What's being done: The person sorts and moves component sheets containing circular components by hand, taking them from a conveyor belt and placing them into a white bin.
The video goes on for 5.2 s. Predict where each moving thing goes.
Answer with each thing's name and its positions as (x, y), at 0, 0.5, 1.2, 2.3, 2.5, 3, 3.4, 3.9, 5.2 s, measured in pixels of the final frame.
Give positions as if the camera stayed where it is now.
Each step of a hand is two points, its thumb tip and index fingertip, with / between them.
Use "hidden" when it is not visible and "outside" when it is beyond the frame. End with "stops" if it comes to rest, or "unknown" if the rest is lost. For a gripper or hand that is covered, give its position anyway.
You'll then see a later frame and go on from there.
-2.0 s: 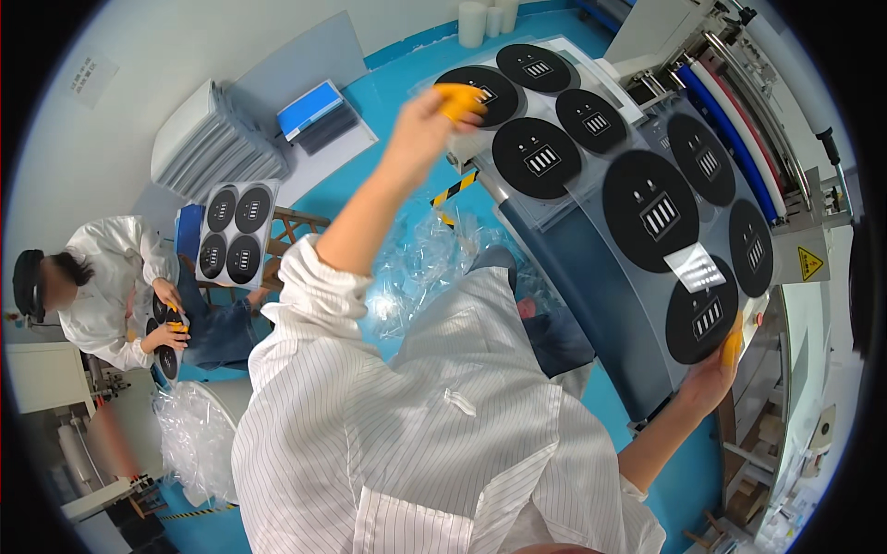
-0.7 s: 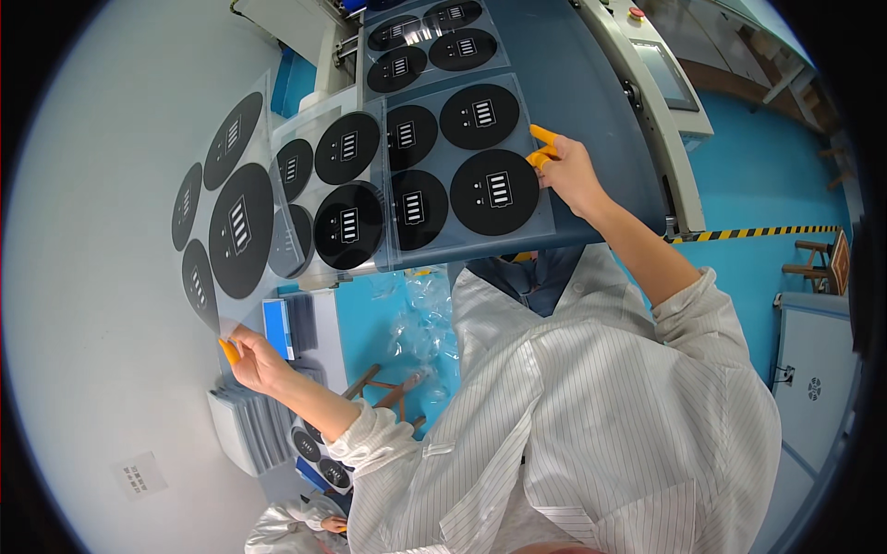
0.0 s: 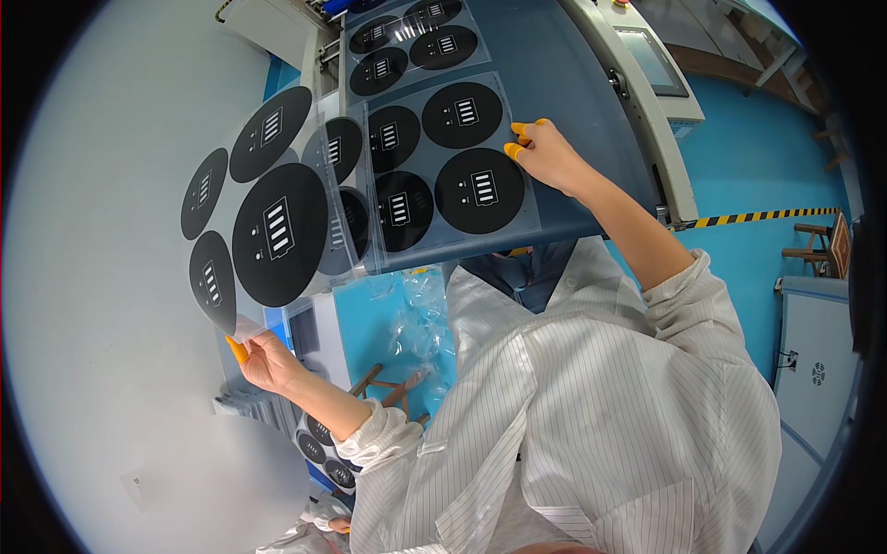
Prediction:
clear sheet with four black discs: (428, 161) (403, 39) (403, 39) (403, 39) (403, 39) (403, 39) (403, 39) (403, 39) hidden
clear sheet with four black discs: (247, 202) (294, 179) (483, 86) (449, 156) (431, 158) (428, 155) (429, 158) (390, 69) (390, 69)
clear sheet with four black discs: (308, 191) (308, 191) (308, 191) (220, 202) (221, 226) (248, 198) (269, 200) (308, 218) (546, 157)
clear sheet with four black discs: hidden hidden hidden (307, 190) (307, 190) (307, 190) hidden hidden (317, 212)
left hand: (228, 339)/(222, 325) (246, 317)/(241, 298) (265, 295)/(260, 287) (218, 323)/(213, 310) (227, 350)/(220, 336) (240, 328)/(232, 314) (244, 330)/(238, 315) (270, 357)/(264, 343) (262, 300)/(273, 314)
right hand: (518, 147)/(521, 133) (489, 116)/(482, 106) (619, 90)/(598, 72) (559, 143)/(542, 126) (523, 143)/(518, 133) (518, 135)/(519, 129) (519, 138)/(519, 129) (515, 124)/(517, 105) (660, 178)/(641, 163)

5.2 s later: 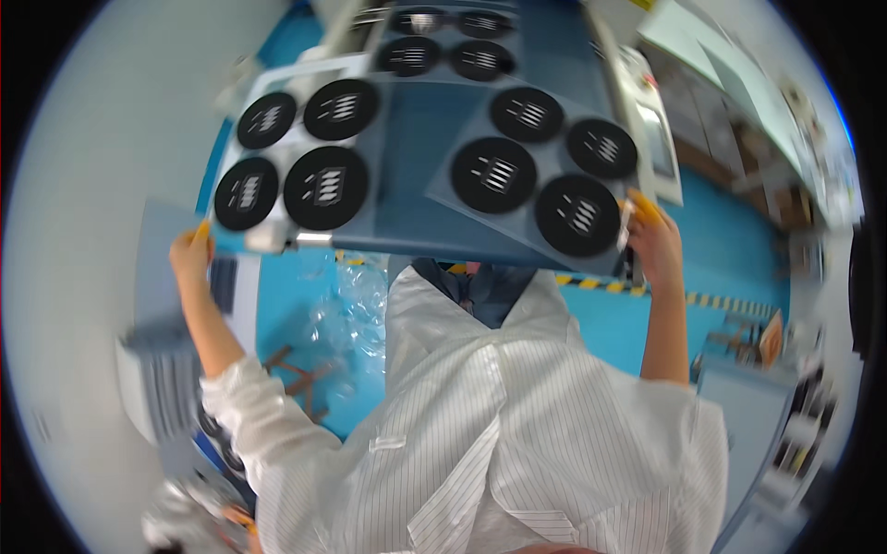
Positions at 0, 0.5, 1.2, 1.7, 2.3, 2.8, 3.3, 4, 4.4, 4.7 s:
clear sheet with four black discs: (545, 166) (536, 161) (428, 160) (428, 146) (427, 47) stops
clear sheet with four black discs: (295, 150) (265, 150) (180, 96) (211, 127) (290, 116) (428, 119) (513, 169) (445, 170) (423, 167) (426, 164)
left hand: (204, 224)/(209, 244) (167, 220)/(174, 215) (120, 260)/(119, 237) (142, 262)/(140, 247) (180, 252)/(179, 232) (290, 230)/(295, 219) (406, 245)/(412, 240) (351, 279)/(349, 265) (332, 292)/(333, 279) (328, 289)/(330, 276)
right hand: (647, 209)/(633, 194) (630, 213)/(625, 193) (524, 179)/(519, 165) (525, 167)/(524, 158) (502, 113)/(501, 99) (592, 142)/(577, 118) (622, 211)/(617, 189) (544, 197)/(540, 171) (527, 202)/(519, 170) (532, 194)/(525, 166)

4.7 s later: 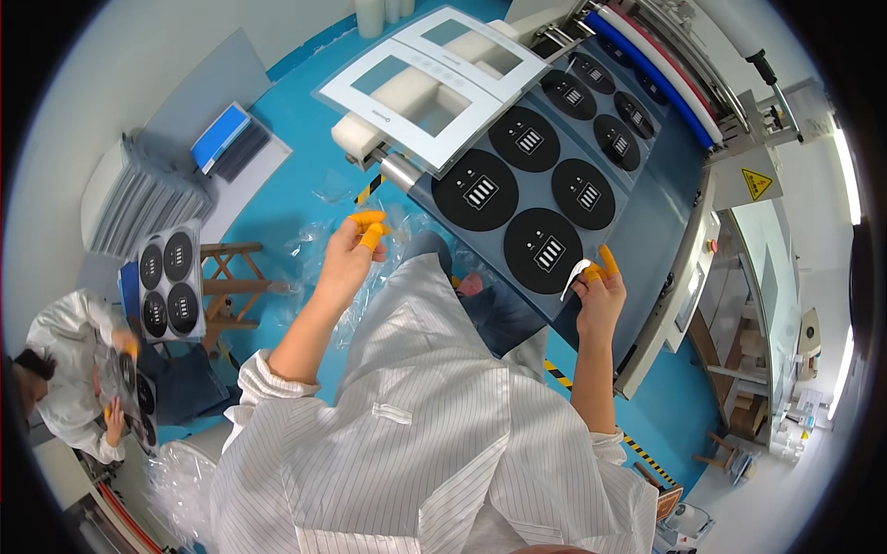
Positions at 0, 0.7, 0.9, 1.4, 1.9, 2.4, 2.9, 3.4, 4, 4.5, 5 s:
clear sheet with four black discs: (535, 190) (560, 168) (572, 156) (597, 115) stops
stack of clear sheets with black discs: (166, 285) (166, 285) (166, 285) (171, 293) (171, 290) (157, 263) (167, 138) (414, 90) (417, 114) stops
clear sheet with four black discs: hidden hidden hidden hidden hidden hidden hidden hidden (412, 112) (417, 108) (493, 114)
left hand: (375, 229)/(383, 218) (326, 248)/(329, 239) (257, 306)/(257, 295) (196, 339)/(200, 340) (188, 327)/(190, 320) (142, 312)/(141, 304) (124, 258)/(128, 234) (394, 161)/(382, 139) (347, 191)/(350, 197) (279, 119)/(269, 119) (295, 113)/(308, 111)
right hand: (592, 276)/(600, 250) (627, 223)/(622, 215) (634, 205)/(628, 202) (657, 178)/(649, 182) (658, 204)/(652, 193) (635, 236)/(628, 215) (578, 274)/(577, 243) (566, 301)/(563, 279) (495, 243)/(489, 213) (484, 243)/(476, 212) (553, 252)/(554, 219)

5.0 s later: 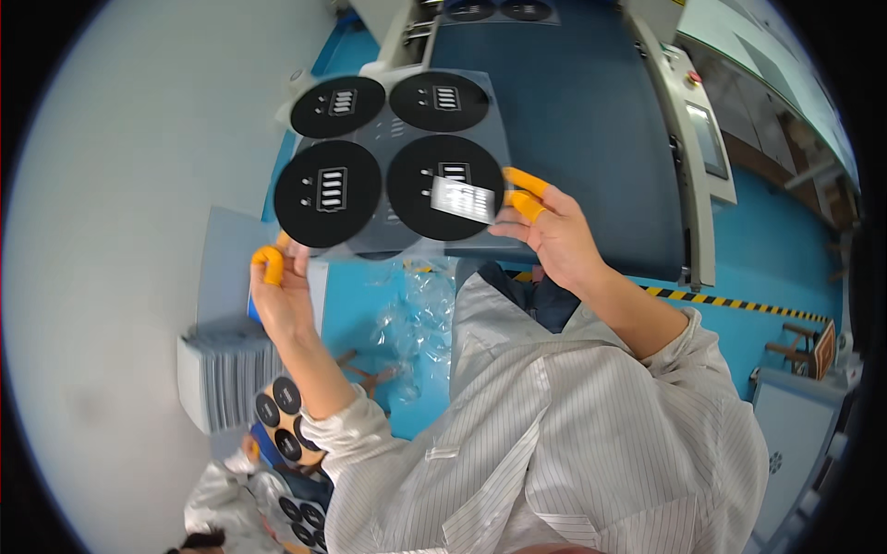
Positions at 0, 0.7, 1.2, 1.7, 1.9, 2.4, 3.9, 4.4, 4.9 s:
clear sheet with four black discs: (389, 145) (533, 122) (500, 100) (494, 100) (487, 103) (500, 17) (500, 17) (500, 17) hidden
clear sheet with four black discs: hidden (355, 175) (355, 175) (355, 175) (357, 171) (406, 145) (488, 113) (489, 69) (489, 69)
clear sheet with four black discs: hidden hidden hidden hidden hidden (342, 193) (345, 160) (428, 159) (567, 152)
left hand: (268, 255)/(274, 247) (379, 239)/(381, 227) (290, 274)/(287, 264) (273, 261)/(271, 260) (267, 261)/(272, 246) (286, 252)/(296, 232) (257, 271)/(263, 257) (314, 262)/(321, 248) (307, 263)/(307, 255)
right hand: (527, 206)/(509, 178) (626, 171)/(621, 150) (586, 129)/(580, 122) (573, 133)/(579, 122) (569, 131)/(572, 122) (554, 175)/(524, 161) (564, 136)/(570, 128) (576, 147)/(553, 136) (676, 189)/(658, 165)

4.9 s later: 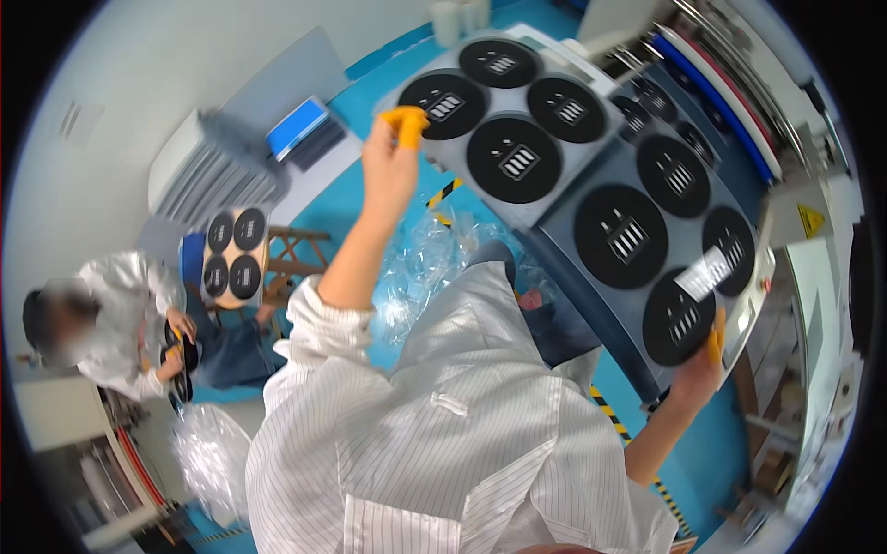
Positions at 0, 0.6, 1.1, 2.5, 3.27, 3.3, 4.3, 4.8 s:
clear sheet with four black discs: (668, 242) (629, 262) (607, 252) (633, 193) (671, 159) stops
clear sheet with four black discs: (504, 107) (502, 107) (483, 63) (472, 158) (658, 308) (658, 309) (588, 311) (560, 258)
clear sheet with four black discs: hidden hidden hidden hidden (457, 165) (457, 165) (459, 145) (445, 128)
left hand: (415, 125)/(419, 119) (362, 101)/(365, 95) (335, 79)/(349, 64) (295, 239)/(301, 216) (330, 175)/(331, 166) (323, 172)/(324, 164) (296, 147)/(309, 132) (270, 188)/(277, 174)
right hand: (717, 340)/(717, 313) (682, 347)/(684, 325) (669, 345)/(679, 323) (656, 320)/(668, 305) (671, 420)/(675, 395) (670, 421)/(673, 396) (629, 406)/(641, 386) (611, 355)/(625, 341)

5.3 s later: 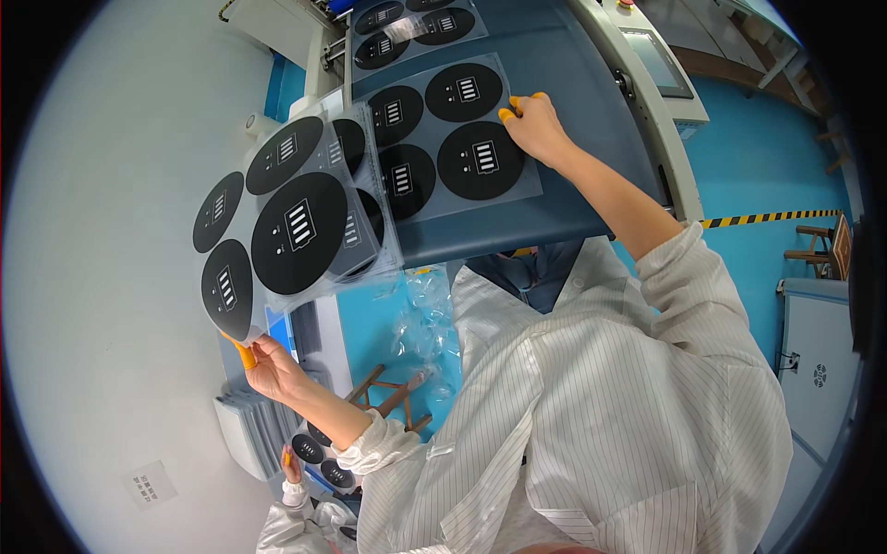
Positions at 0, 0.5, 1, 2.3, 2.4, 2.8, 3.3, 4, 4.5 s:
clear sheet with four black discs: (435, 136) (414, 48) (414, 48) (414, 48) (414, 48) (414, 48) (414, 48) (414, 48) hidden
clear sheet with four black discs: (259, 217) (302, 245) (447, 133) (539, 145) (537, 150) (535, 158) (519, 164) (436, 133) (437, 106)
clear sheet with four black discs: (317, 191) (317, 191) (317, 191) (317, 191) (317, 191) (329, 202) stops
left hand: (238, 345)/(232, 332) (269, 372)/(261, 355) (302, 334)/(298, 308) (272, 320)/(271, 311) (273, 319)/(271, 310) (264, 312)/(264, 307) (261, 312)/(265, 296) (254, 313)/(261, 302) (248, 301)/(258, 287)
right hand: (507, 115)/(516, 102) (499, 151)/(486, 141) (572, 140)/(550, 115) (631, 155)/(614, 139) (630, 157)/(613, 141) (627, 163)/(613, 147) (619, 165)/(603, 149) (519, 108)/(518, 102) (492, 83)/(497, 70)

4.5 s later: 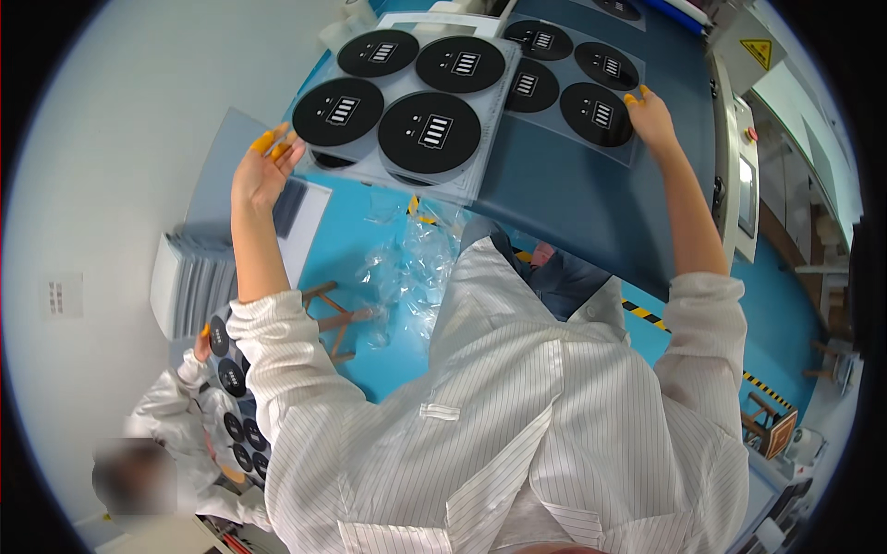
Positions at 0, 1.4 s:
clear sheet with four black discs: (565, 78) (633, 46)
clear sheet with four black discs: (401, 91) (479, 5)
right hand: (632, 95)/(640, 89) (601, 125)/(600, 76)

